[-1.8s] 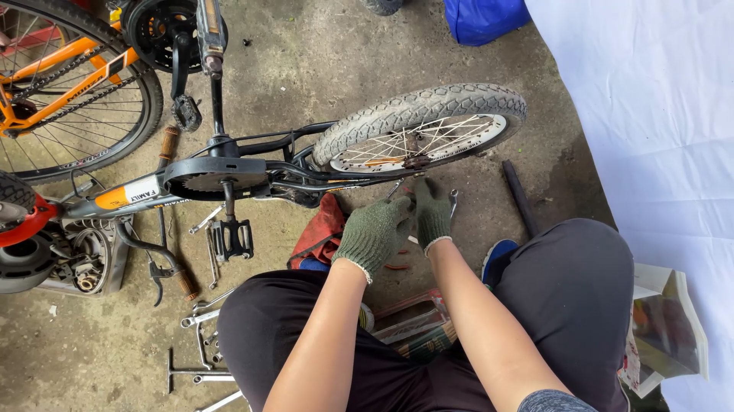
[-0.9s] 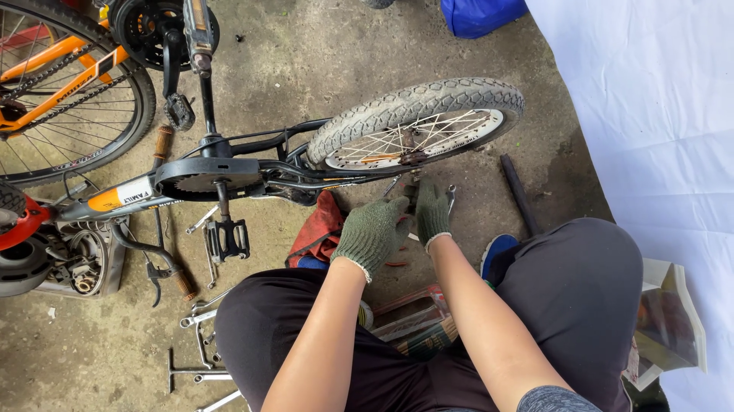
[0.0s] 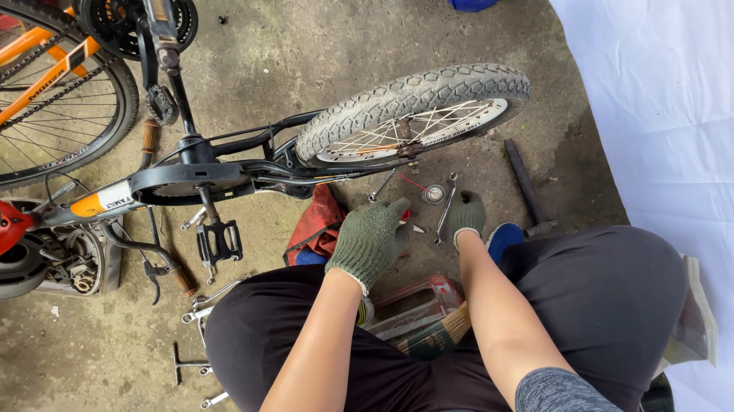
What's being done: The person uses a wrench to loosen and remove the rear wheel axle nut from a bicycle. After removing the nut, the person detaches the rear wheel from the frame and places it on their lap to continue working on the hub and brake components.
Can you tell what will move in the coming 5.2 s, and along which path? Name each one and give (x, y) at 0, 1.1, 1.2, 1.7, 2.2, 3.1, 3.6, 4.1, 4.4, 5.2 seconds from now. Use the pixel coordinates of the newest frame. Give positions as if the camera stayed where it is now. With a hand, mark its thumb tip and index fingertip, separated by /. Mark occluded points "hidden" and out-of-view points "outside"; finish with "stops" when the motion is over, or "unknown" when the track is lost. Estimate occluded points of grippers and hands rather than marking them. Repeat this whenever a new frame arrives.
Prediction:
silver offset ring wrench: (445, 208) (456, 181) (459, 181) (519, 307) hidden outside (487, 345) (481, 354) (481, 362) (502, 400)
left hand: (405, 219)/(402, 209) (410, 218)/(405, 208) (407, 219)/(401, 212) (392, 219)/(391, 208) (407, 221)/(410, 196) (395, 216)/(402, 202) (394, 219)/(397, 207) (398, 225)/(400, 216) (405, 222)/(404, 212) (423, 188)/(424, 191)
right hand: (457, 202)/(462, 208) (453, 227)/(457, 224) (455, 217)/(462, 218) (506, 198)/(512, 197) (523, 206)/(521, 233) (497, 205)/(487, 194) (483, 187)/(490, 183) (479, 189)/(490, 186) (476, 191)/(484, 189) (472, 193)/(476, 186)

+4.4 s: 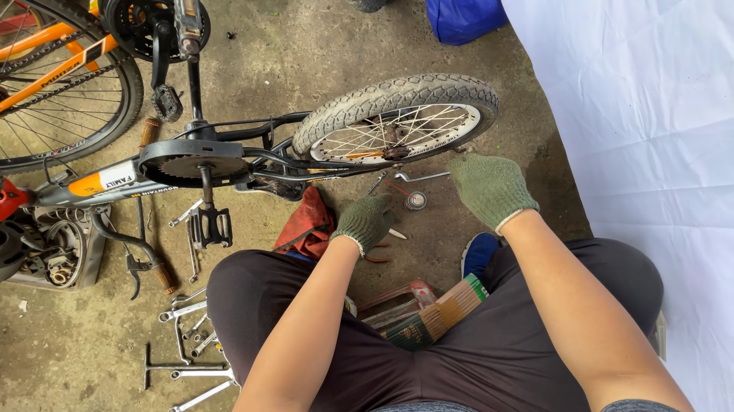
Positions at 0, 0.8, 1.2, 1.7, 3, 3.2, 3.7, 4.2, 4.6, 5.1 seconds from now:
silver offset ring wrench: (432, 175) (434, 177) (435, 175) (440, 178) (411, 183) (411, 184) (428, 198) (421, 204) stops
left hand: (389, 210)/(389, 203) (408, 180)/(409, 187) (405, 180)/(408, 184) (411, 178)/(408, 185) (410, 178)/(402, 183) (413, 177)/(405, 181) (417, 175)/(406, 180) (417, 172)/(405, 176) (417, 174)/(403, 180) (416, 178)/(408, 183)
right hand: (452, 177)/(460, 176) (449, 175)/(452, 171) (454, 168)/(453, 160) (467, 174)/(472, 171) (414, 192)/(418, 195) (416, 191)/(418, 195) (443, 213)/(444, 210) (420, 222)/(432, 204) (419, 223)/(430, 210) (420, 235)/(430, 218)

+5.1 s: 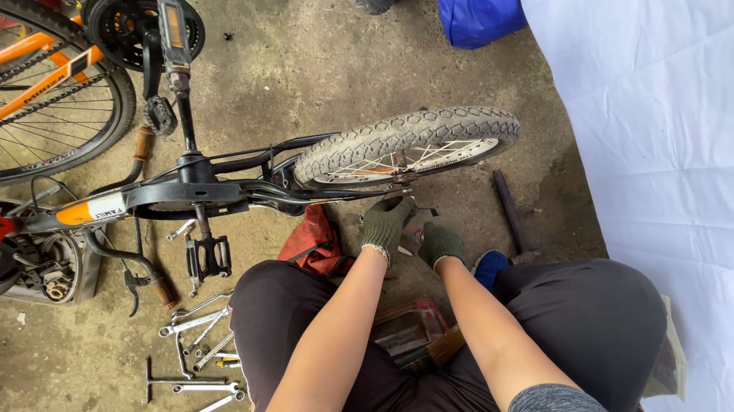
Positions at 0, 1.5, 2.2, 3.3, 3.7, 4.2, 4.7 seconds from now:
silver offset ring wrench: (424, 211) (398, 202) (394, 208) (409, 215) (434, 213) (449, 199) (439, 204)
left hand: (419, 198)/(410, 199) (375, 217)/(384, 229) (380, 210)/(378, 212) (392, 249)/(394, 233) (405, 225)/(407, 216) (414, 213)/(404, 203) (403, 207)/(407, 202)
right hand: (422, 246)/(432, 227) (382, 209)/(389, 205) (399, 214)/(395, 218) (424, 214)/(415, 197) (444, 203)/(443, 184) (487, 202)/(492, 190) (463, 205)/(465, 191)

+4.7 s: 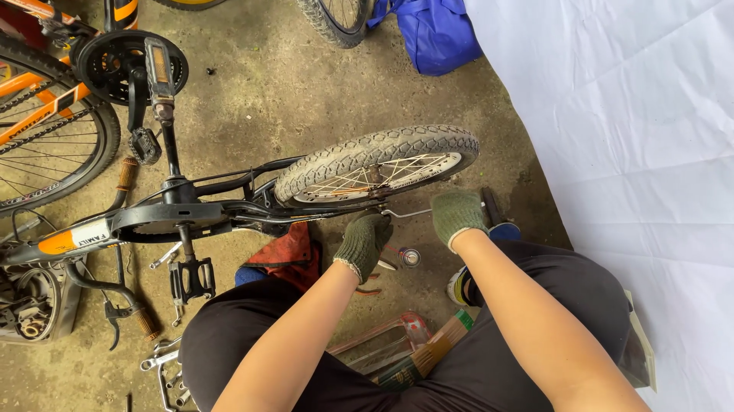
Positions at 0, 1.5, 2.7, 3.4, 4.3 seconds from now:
silver offset ring wrench: (415, 213) (386, 212) (358, 225) (415, 213) (421, 211)
left hand: (380, 216)/(383, 211) (381, 223)/(381, 226) (380, 221)/(381, 220) (398, 223)/(399, 217) (388, 218)/(378, 213)
right hand: (437, 213)/(439, 200) (380, 215)/(389, 204) (380, 219)/(388, 218) (419, 231)/(426, 210) (450, 206)/(454, 203)

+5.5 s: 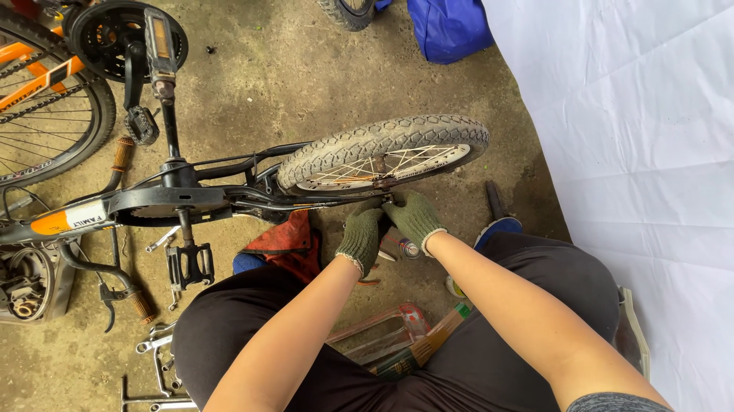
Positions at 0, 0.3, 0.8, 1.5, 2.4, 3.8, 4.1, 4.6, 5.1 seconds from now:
silver offset ring wrench: (388, 204) (390, 203) (350, 220) (342, 220) (394, 213) (416, 206) (389, 205) stops
left hand: (378, 213)/(388, 198) (391, 220)/(384, 201) (379, 213)/(388, 218) (372, 198)/(370, 213) (397, 221)/(391, 208) (403, 218)/(400, 213) (390, 217)/(393, 209) (386, 216)/(392, 211) (387, 211)/(392, 220)
right hand: (383, 204)/(390, 206) (385, 207)/(392, 207) (385, 202)/(397, 194) (385, 208)/(398, 195) (374, 226)/(366, 188) (437, 199)/(444, 191) (400, 227)/(401, 218) (398, 222)/(406, 225) (391, 227)/(395, 222)

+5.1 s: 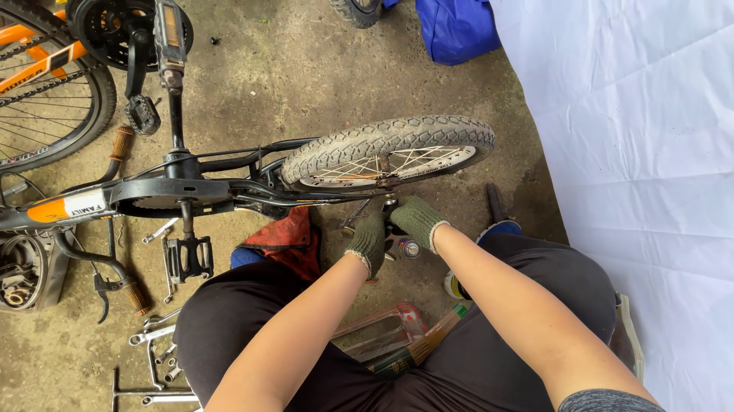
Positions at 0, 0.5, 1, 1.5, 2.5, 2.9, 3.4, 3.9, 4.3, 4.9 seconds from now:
silver offset ring wrench: (390, 206) (352, 215) (339, 218) (411, 208) (390, 203) (388, 205) (389, 206) (387, 207) (349, 220) (378, 217)
left hand: (385, 210)/(390, 219) (377, 198)/(399, 203) (377, 211)/(373, 212) (404, 222)/(391, 204) (409, 229)/(403, 213) (383, 200)/(385, 209) (378, 204)/(392, 206) (376, 201)/(383, 212) (377, 214)/(388, 216) (402, 223)/(394, 217)
right hand: (390, 227)/(394, 222) (403, 225)/(392, 208) (386, 218)/(397, 222) (401, 180)/(394, 199) (409, 226)/(417, 226) (401, 225)/(413, 229) (393, 217)/(380, 211) (393, 221)/(384, 215) (393, 221)/(389, 221) (406, 205)/(413, 207)

